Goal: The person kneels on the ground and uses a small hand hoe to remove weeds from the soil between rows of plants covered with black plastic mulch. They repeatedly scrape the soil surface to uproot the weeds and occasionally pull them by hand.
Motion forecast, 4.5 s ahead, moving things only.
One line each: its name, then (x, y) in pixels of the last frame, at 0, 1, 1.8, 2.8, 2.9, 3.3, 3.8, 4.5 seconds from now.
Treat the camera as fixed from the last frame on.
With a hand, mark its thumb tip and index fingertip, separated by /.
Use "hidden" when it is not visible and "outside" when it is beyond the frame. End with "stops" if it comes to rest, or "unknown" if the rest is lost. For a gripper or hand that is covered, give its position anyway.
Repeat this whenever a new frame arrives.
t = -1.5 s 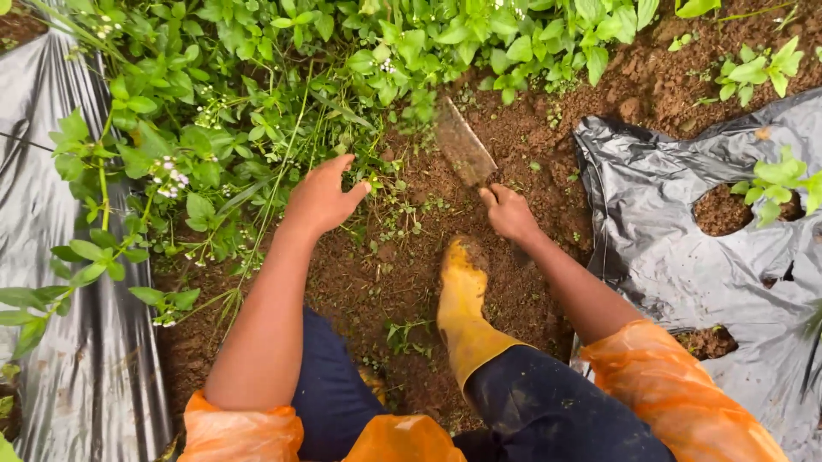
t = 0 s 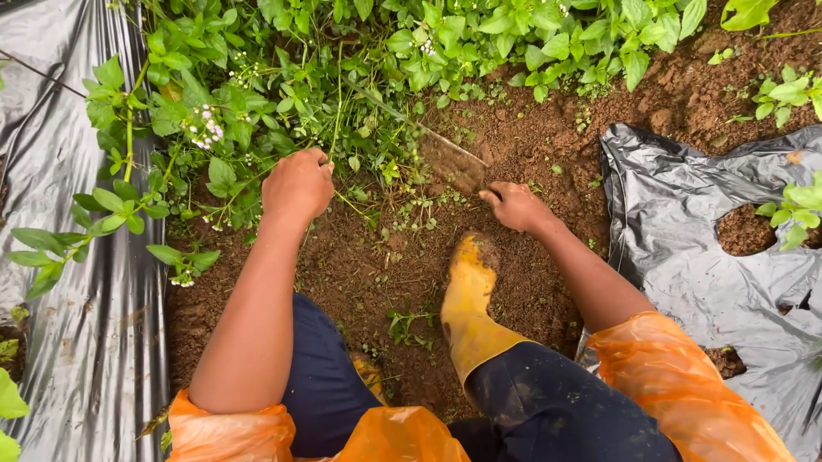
small hand hoe with flat metal blade: (460, 168) (489, 125) (472, 121) (474, 117) (480, 116) (455, 125) stops
left hand: (324, 168)/(322, 162) (322, 164)/(320, 158) (321, 161)/(314, 159) (309, 170)/(305, 174) stops
right hand: (479, 193)/(489, 194) (492, 172)/(497, 176) (469, 169)/(476, 172) (483, 160)/(484, 164) (484, 155)/(477, 166) (468, 167)/(471, 172) (464, 179)/(472, 180) (474, 166)/(473, 175)

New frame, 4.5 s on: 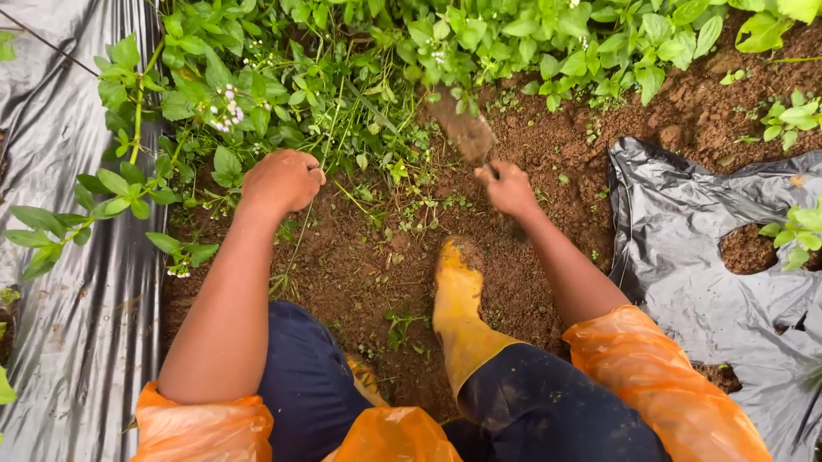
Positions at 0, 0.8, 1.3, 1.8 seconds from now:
small hand hoe with flat metal blade: (469, 133) (453, 150) (457, 160) (463, 133)
right hand: (481, 174)/(480, 182) (471, 199)/(473, 207) (483, 221)/(488, 219) (472, 179)/(475, 184)

